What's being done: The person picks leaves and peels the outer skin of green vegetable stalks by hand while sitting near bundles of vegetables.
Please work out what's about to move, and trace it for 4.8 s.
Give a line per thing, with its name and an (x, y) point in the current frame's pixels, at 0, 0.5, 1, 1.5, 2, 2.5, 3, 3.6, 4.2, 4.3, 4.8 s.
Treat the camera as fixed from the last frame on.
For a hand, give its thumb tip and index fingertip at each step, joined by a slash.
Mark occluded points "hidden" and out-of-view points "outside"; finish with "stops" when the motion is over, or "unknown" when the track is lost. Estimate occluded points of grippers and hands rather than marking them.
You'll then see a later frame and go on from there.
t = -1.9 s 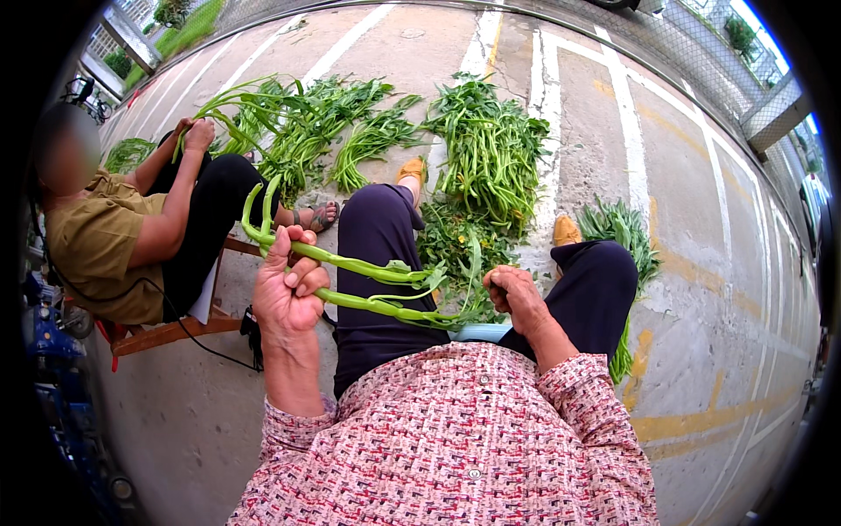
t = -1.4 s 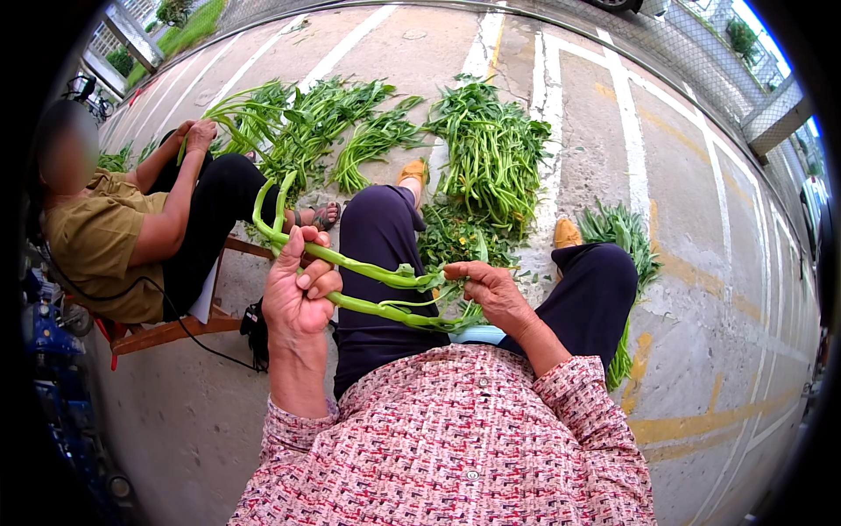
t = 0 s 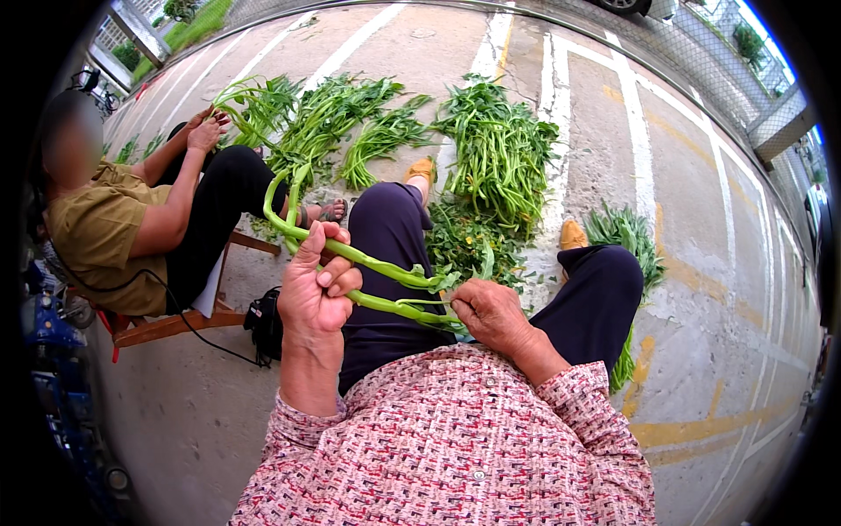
pair of green water spinach stalks: (355, 256) (356, 255) (361, 254) (367, 255) (374, 258) (412, 244) (420, 207) (383, 217) (374, 220) (376, 220) (384, 228)
left hand: (313, 225)/(330, 229) (318, 225)/(334, 227) (326, 224)/(343, 228) (332, 225)/(349, 229) (323, 220)/(337, 222) (436, 254)/(446, 264) (399, 170)/(415, 182) (333, 181)/(358, 184) (333, 190)/(358, 193) (335, 191)/(360, 194) (343, 195)/(370, 203)
right hand: (458, 304)/(457, 299) (475, 277)/(471, 294) (455, 304)/(453, 302) (458, 296)/(449, 299) (446, 314)/(446, 325) (475, 254)/(476, 267) (505, 245)/(503, 258) (469, 279)/(476, 293) (474, 294)/(464, 293) (465, 302)/(457, 302) (474, 301)/(475, 309)

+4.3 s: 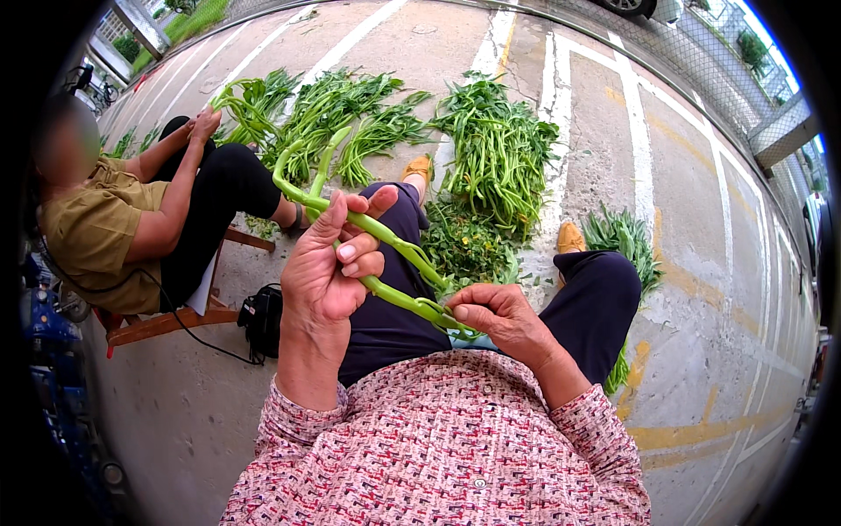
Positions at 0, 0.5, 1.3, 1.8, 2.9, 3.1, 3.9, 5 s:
pair of green water spinach stalks: (371, 226) (379, 236) (393, 243) (395, 246) (400, 250) (403, 252) (407, 255) (362, 242)
left hand: (329, 195)/(354, 199) (337, 201)/(365, 210) (360, 209)/(387, 218) (361, 212)/(387, 225) (378, 218)/(400, 230) (379, 220)/(401, 233) (387, 223)/(408, 235) (262, 201)/(283, 198)
right hand: (460, 310)/(452, 309) (469, 308)/(470, 316) (461, 319)/(459, 326) (475, 307)/(464, 308) (458, 320)/(459, 319) (465, 310)/(462, 314) (449, 329)/(455, 326) (544, 293)/(535, 291)

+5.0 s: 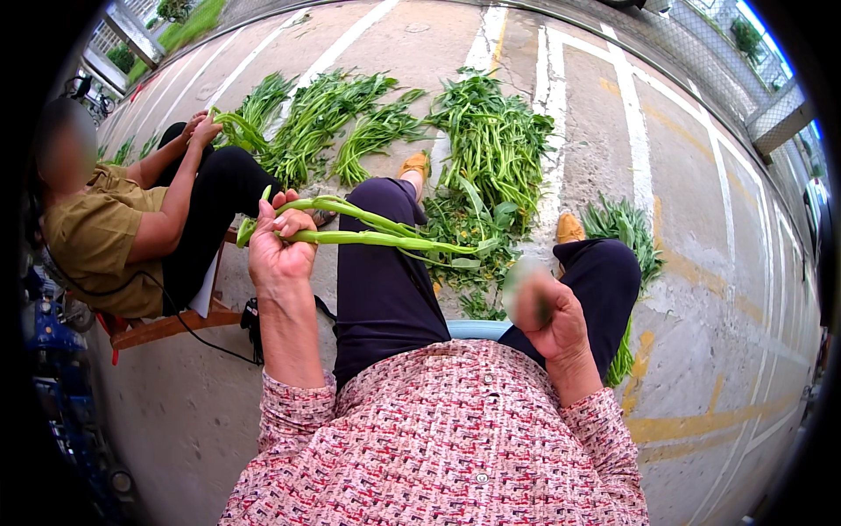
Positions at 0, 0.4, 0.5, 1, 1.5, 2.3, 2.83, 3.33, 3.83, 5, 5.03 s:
pair of green water spinach stalks: (357, 237) (361, 242) (361, 244) (338, 263) (328, 263) (333, 256) (336, 259) (324, 279) (326, 272) (319, 265) (319, 264)
left hand: (258, 199)/(279, 195) (250, 206)/(269, 201) (250, 207)/(269, 202) (226, 214)/(245, 210) (216, 218)/(234, 212) (226, 218)/(242, 213) (220, 228)/(234, 224) (209, 250)/(223, 248) (204, 242)/(217, 239) (210, 239)/(226, 234) (209, 240)/(225, 235)
right hand: (541, 281)/(532, 279) (528, 290)/(524, 285) (530, 288)/(523, 282) (561, 246)/(550, 242) (522, 196)/(512, 192) (448, 312)/(446, 300) (467, 321)/(464, 326) (479, 321)/(474, 322) (488, 319)/(475, 317) (504, 298)/(488, 297) (504, 298)/(489, 296)

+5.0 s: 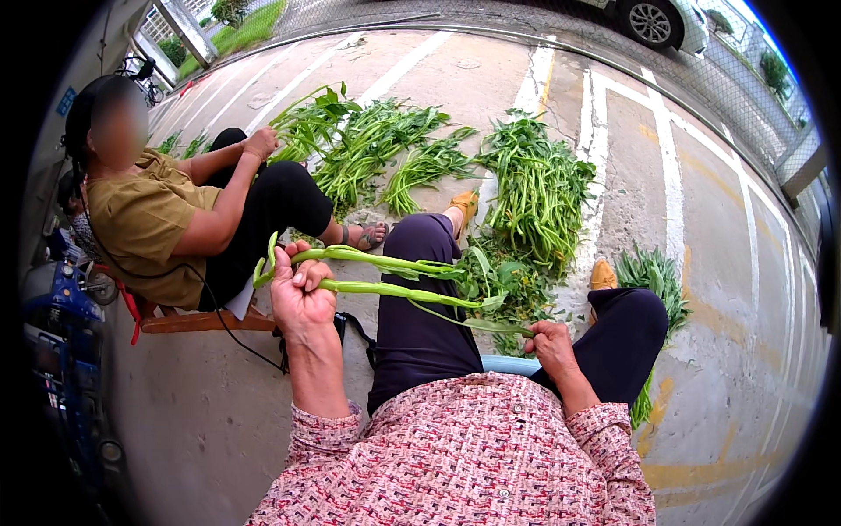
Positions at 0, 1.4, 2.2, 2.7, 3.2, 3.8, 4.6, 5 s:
pair of green water spinach stalks: (374, 288) (391, 284) (383, 273) (389, 278) (391, 279) stops
left hand: (268, 248)/(286, 247) (258, 240)/(269, 238) (264, 227)/(276, 231) (267, 235)/(282, 236) (267, 236)/(282, 237) unknown
right hand: (539, 338)/(525, 335) (485, 333)/(482, 330) (495, 338)/(491, 336) (521, 323)/(517, 329) (515, 322)/(507, 314) (498, 327)/(495, 330) (494, 326)/(485, 321) (501, 326)/(494, 330)

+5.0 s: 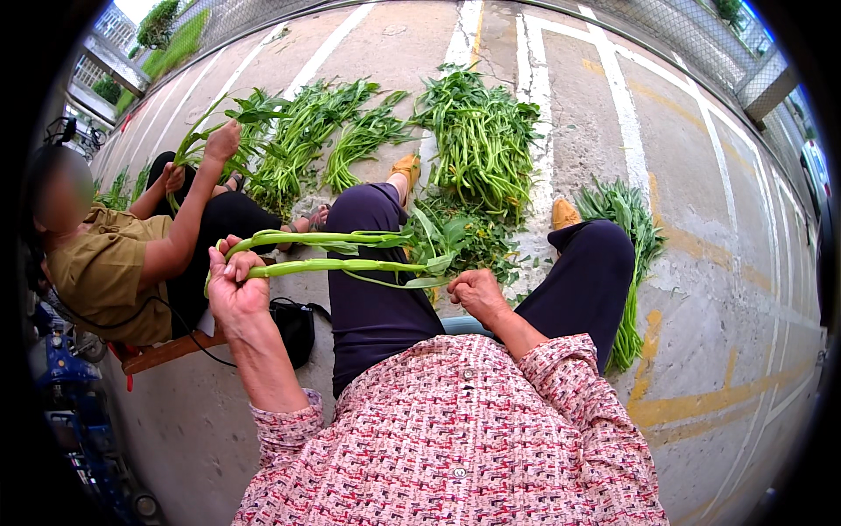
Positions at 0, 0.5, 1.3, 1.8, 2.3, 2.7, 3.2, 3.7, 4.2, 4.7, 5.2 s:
left hand: (208, 246)/(219, 242) (208, 245)/(220, 241) (210, 243)/(224, 237) stops

